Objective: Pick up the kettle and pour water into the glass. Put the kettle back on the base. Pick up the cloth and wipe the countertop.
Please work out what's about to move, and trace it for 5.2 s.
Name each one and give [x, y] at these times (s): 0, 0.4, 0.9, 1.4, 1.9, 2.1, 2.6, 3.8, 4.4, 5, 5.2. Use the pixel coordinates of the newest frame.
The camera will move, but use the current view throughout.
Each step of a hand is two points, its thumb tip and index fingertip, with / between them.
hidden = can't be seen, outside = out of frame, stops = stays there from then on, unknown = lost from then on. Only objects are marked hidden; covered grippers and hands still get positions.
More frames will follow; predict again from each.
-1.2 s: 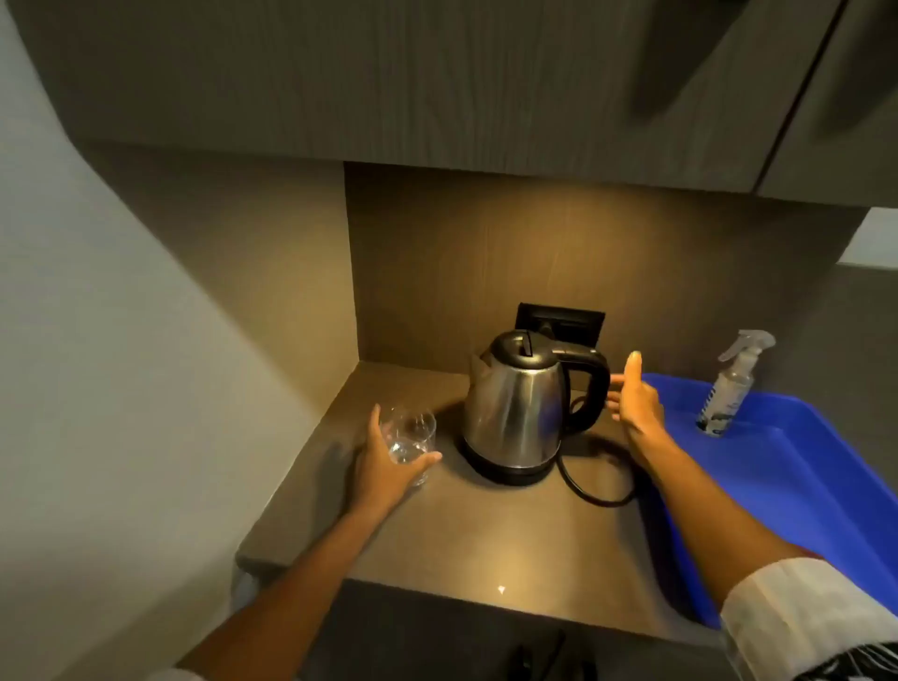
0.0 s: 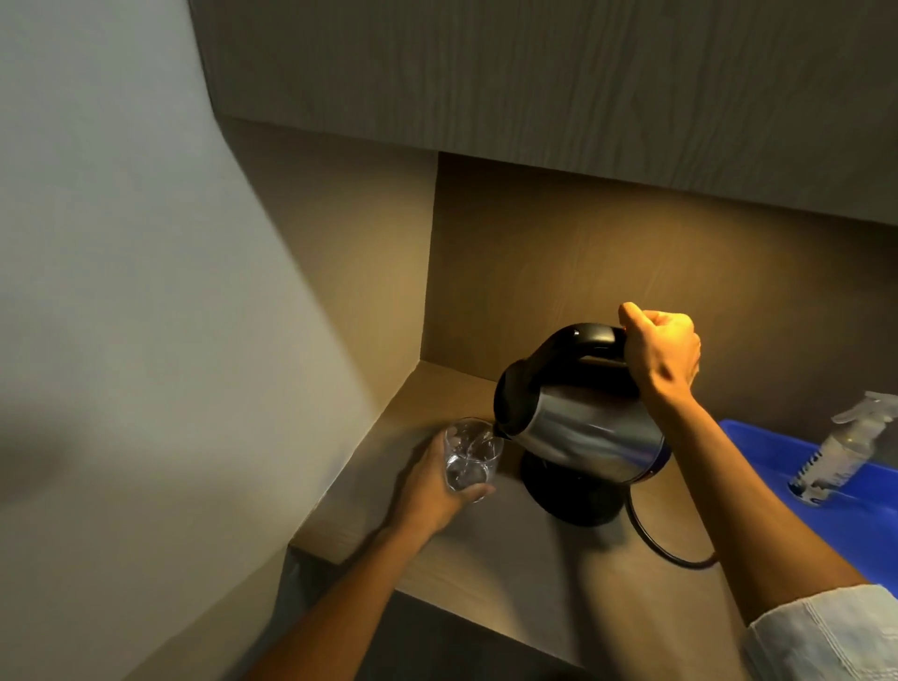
stainless steel electric kettle: [585, 414] [586, 413] [584, 407] [595, 424] [593, 440] [591, 441] [583, 431] stops
clear drinking glass: [470, 455] [474, 456] [476, 457] [474, 457] [472, 456] [472, 457] [489, 462] [489, 462] [467, 455] [425, 431] [424, 429]
red cloth: hidden hidden hidden hidden outside outside outside [639, 556] [581, 569] [474, 471] [450, 499]
left hand: [498, 491]/[457, 427] [499, 490]/[458, 427] [502, 495]/[459, 431] [497, 494]/[455, 427] [492, 494]/[459, 429] [495, 494]/[453, 427] [665, 533]/[678, 506] [511, 510]/[478, 459] [490, 482]/[435, 434] [446, 462]/[397, 406] [445, 462]/[398, 405]
right hand: [627, 308]/[638, 341] [620, 296]/[630, 334] [609, 285]/[619, 325] [683, 343]/[675, 359] [701, 417]/[697, 430] [707, 433]/[697, 440] [784, 524]/[773, 507] [581, 576]/[602, 532] [538, 609]/[537, 555] [436, 486]/[445, 453] [415, 529]/[409, 482]

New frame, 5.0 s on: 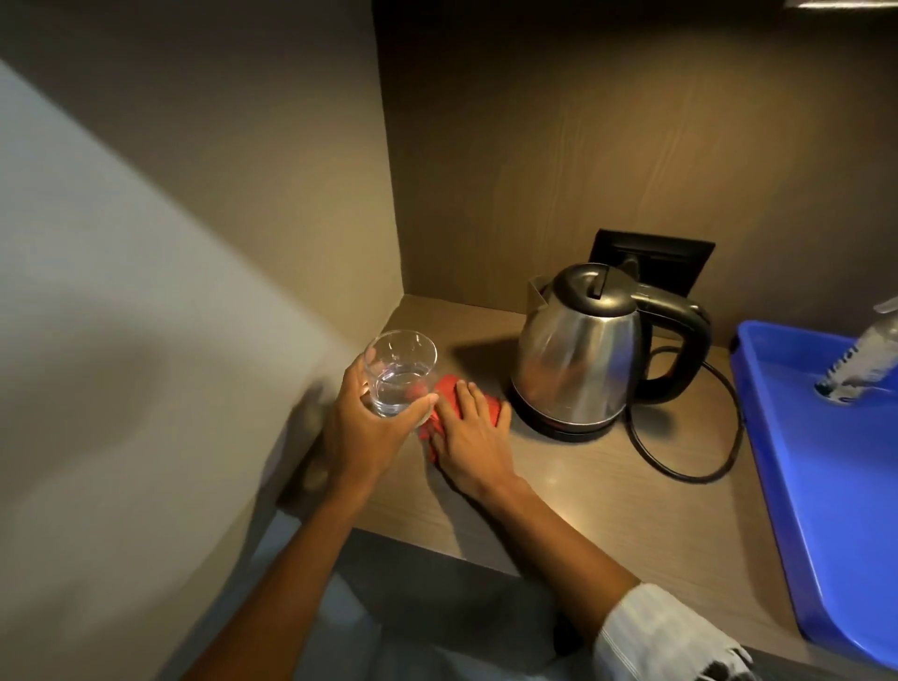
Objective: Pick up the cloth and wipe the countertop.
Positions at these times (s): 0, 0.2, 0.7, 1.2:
clear drinking glass: [400, 374] [399, 372] [451, 396] [461, 400]
red cloth: [457, 411] [433, 443] [573, 512] [654, 504]
left hand: [430, 403]/[371, 349] [429, 402]/[372, 348] [483, 427]/[424, 377] [570, 440]/[517, 369]
right hand: [427, 426]/[436, 390] [408, 471]/[399, 424] [580, 497]/[605, 446] [641, 492]/[669, 463]

